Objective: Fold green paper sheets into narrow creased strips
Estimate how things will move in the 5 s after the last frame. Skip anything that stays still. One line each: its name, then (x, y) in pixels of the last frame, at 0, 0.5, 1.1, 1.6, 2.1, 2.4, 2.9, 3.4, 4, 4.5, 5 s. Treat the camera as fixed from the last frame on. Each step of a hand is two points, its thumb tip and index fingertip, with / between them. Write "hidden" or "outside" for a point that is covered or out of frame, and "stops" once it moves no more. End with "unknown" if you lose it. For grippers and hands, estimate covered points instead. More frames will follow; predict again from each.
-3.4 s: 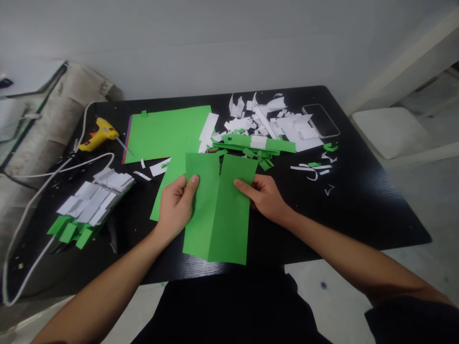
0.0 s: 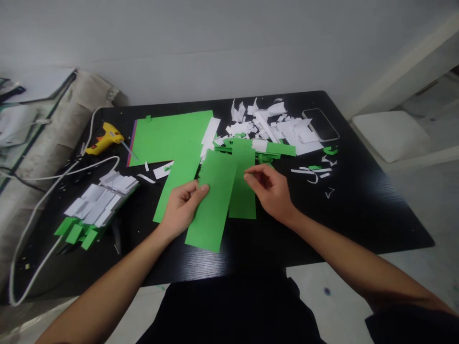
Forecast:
green paper strip: (212, 202) (216, 221) (211, 222) (205, 232) (200, 234) (197, 243) (195, 241) (193, 243) stops
left hand: (211, 186)/(194, 204) (213, 193)/(212, 213) (228, 207)/(224, 212) (227, 204)/(227, 209) (226, 201)/(223, 203) (227, 203)/(218, 210) (225, 204)/(216, 210) (225, 206)/(219, 211) stops
right hand: (243, 176)/(246, 173) (231, 192)/(238, 197) (233, 192)/(235, 198) (229, 201)/(230, 195) (226, 204)/(229, 193) (225, 209)/(224, 199) (226, 211)/(225, 199) (227, 210)/(226, 202) stops

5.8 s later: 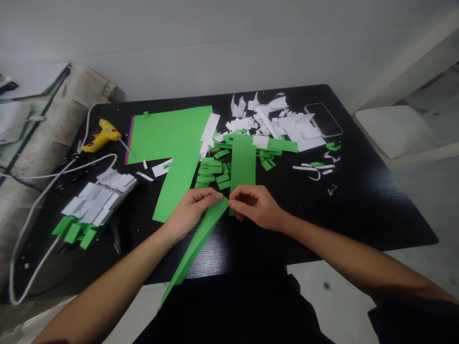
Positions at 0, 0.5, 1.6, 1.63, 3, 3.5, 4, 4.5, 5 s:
green paper strip: (196, 245) (197, 248) (220, 202) (223, 197) (247, 245) (253, 242) (254, 241) stops
left hand: (225, 196)/(221, 208) (221, 192)/(217, 201) (224, 204)/(217, 213) (221, 202)/(214, 211) (228, 211)/(225, 202) (227, 212)/(230, 201) stops
right hand: (226, 207)/(232, 207) (228, 204)/(233, 207) (246, 170)/(250, 179) (249, 167)/(253, 176) (228, 204)/(228, 200) stops

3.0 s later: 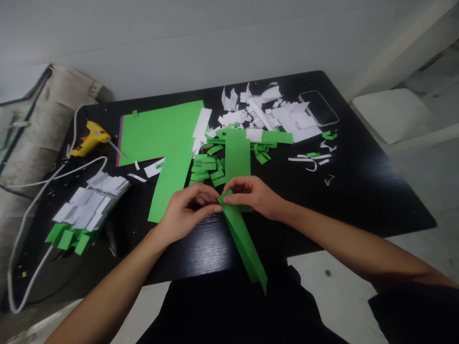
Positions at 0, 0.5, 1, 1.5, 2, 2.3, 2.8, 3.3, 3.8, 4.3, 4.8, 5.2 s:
green paper strip: (243, 241) (249, 238) (250, 237) (251, 235) (253, 236) (253, 237) (252, 237) (251, 238) (248, 237) (247, 229) (243, 223) (248, 228)
left hand: (223, 208)/(219, 199) (222, 209)/(224, 198) (222, 208)/(224, 198) (222, 209)/(224, 200) (222, 209)/(224, 200) (223, 208)/(225, 199) (221, 207)/(222, 198) (217, 202)/(215, 210) (215, 200)/(212, 209) (212, 197)/(209, 206) (208, 193)/(205, 203) (217, 194)/(214, 199)
right hand: (222, 201)/(222, 197) (220, 204)/(222, 195) (221, 203)/(220, 193) (221, 204)/(220, 195) (220, 204)/(221, 194) (220, 203)/(221, 195) (220, 204)/(221, 195) (219, 207)/(219, 197) (218, 203)/(223, 198) (219, 201)/(220, 204) (222, 197)/(219, 207) (216, 203)/(218, 211)

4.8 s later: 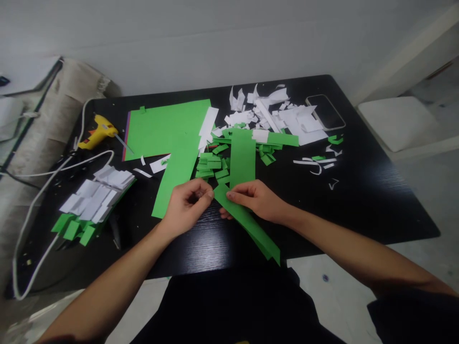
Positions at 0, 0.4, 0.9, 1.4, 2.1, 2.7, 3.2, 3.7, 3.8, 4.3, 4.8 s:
green paper strip: (247, 223) (251, 228) (229, 203) (229, 225) (218, 233) (204, 238) (216, 246) (218, 241) (219, 240) (224, 241) (230, 243)
left hand: (213, 191)/(209, 201) (222, 192)/(219, 198) (196, 177)/(195, 185) (223, 213)/(221, 222) (221, 222)/(223, 228) (222, 219)/(215, 229) (229, 217)/(233, 227) (229, 218)/(223, 226) (228, 217)/(223, 226) (226, 219)/(217, 229) (215, 207)/(210, 218)
right hand: (227, 195)/(223, 205) (221, 201)/(221, 210) (227, 198)/(228, 210) (223, 223)/(232, 230) (231, 229)/(235, 240) (248, 231)/(234, 203) (238, 219)/(244, 213) (239, 204)/(243, 207) (238, 201)/(242, 204) (230, 204)/(237, 210) (221, 213)/(226, 214)

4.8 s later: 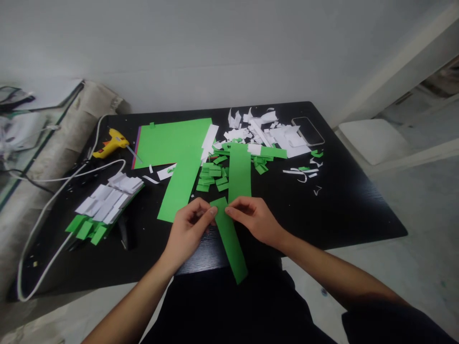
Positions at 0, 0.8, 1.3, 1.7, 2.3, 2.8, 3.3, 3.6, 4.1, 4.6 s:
green paper strip: (230, 239) (239, 243) (220, 239) (222, 232) (221, 231) (220, 231) stops
left hand: (217, 208)/(213, 219) (201, 212)/(199, 214) (203, 229)/(200, 238) (203, 228)/(203, 225) (214, 251)/(222, 235) (215, 250)/(221, 234) (222, 248)/(218, 224) (205, 252)/(201, 228) stops
right hand: (222, 212)/(226, 215) (233, 235)/(234, 239) (240, 233)/(243, 238) (248, 224)/(245, 219) (238, 242)/(228, 237) (235, 246)/(222, 234) (243, 246)/(237, 233) (240, 237)/(237, 231) (210, 226)/(216, 232) (234, 221)/(239, 230)

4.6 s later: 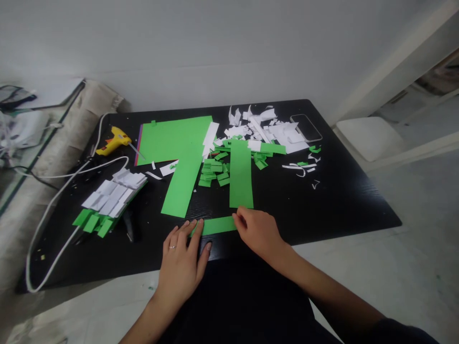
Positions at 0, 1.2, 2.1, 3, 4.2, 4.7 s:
left hand: (206, 242)/(203, 221) (206, 242)/(202, 221) (222, 217)/(216, 221) (186, 218)/(181, 224) stops
right hand: (236, 215)/(240, 224) (244, 214)/(250, 223) (232, 224)/(232, 229) (233, 225)/(232, 230) (234, 225)/(233, 229) (231, 224)/(221, 218)

